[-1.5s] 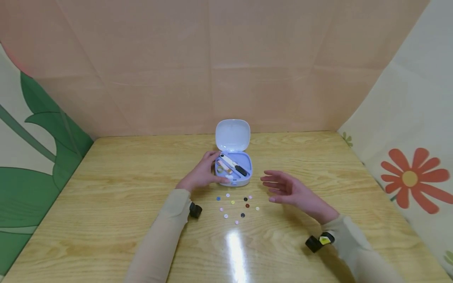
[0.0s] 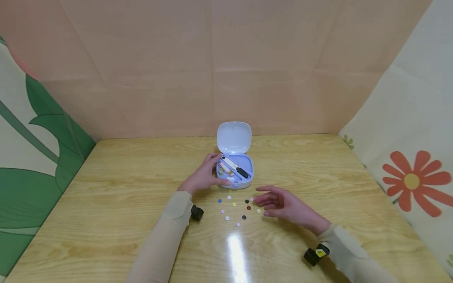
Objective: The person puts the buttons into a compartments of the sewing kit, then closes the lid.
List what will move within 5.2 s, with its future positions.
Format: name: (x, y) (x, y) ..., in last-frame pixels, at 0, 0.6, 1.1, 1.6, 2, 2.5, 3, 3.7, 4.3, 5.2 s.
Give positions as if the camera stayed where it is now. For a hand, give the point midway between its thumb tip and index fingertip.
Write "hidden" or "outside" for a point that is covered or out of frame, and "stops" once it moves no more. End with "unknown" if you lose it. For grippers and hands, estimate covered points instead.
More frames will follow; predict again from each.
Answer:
pale yellow button: (259, 211) (259, 211) (259, 211) (259, 211) (259, 211) (258, 210) (258, 210) (261, 208) (264, 203) (266, 185)
right hand: (269, 202) (268, 205) (266, 207) (265, 207) (265, 207) (266, 208) (266, 209) (269, 207) (272, 201) (275, 181)

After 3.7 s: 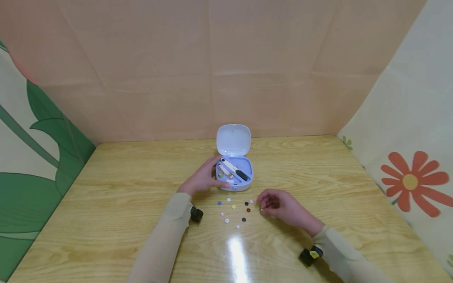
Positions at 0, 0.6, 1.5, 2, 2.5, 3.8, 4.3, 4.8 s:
pale yellow button: (260, 210) (263, 205) (265, 186) (258, 172) (252, 164) (241, 162) stops
right hand: (268, 209) (271, 202) (274, 182) (269, 168) (261, 161) (250, 159) stops

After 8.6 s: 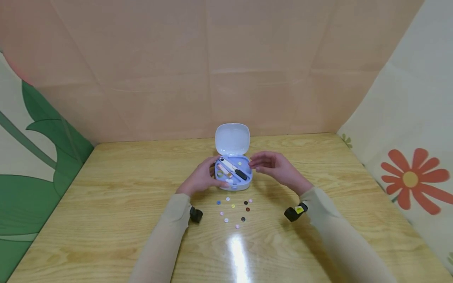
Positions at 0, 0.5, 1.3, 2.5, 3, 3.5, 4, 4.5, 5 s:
right hand: (262, 164) (264, 171) (264, 180) (263, 194) (262, 196) (260, 198) stops

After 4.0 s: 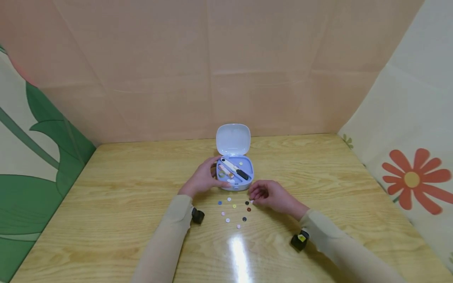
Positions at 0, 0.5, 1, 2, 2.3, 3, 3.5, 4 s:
pale pink button: (252, 201) (252, 201) (252, 201) (252, 202) (253, 201) (257, 197) (258, 185) (256, 171)
right hand: (260, 199) (259, 200) (259, 200) (260, 201) (261, 199) (264, 195) (268, 183) (267, 169)

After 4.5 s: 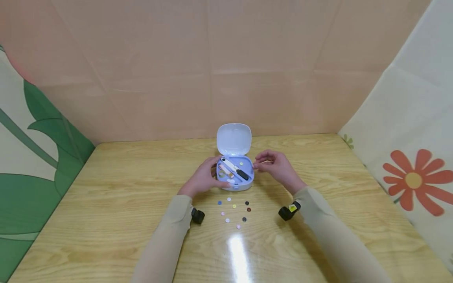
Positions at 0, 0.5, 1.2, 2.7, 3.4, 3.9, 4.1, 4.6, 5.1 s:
pale pink button: (254, 166) (250, 162) (244, 165) stops
right hand: (264, 163) (260, 160) (254, 161) (254, 163) (256, 164) (261, 165) (263, 165) (263, 173) (262, 180)

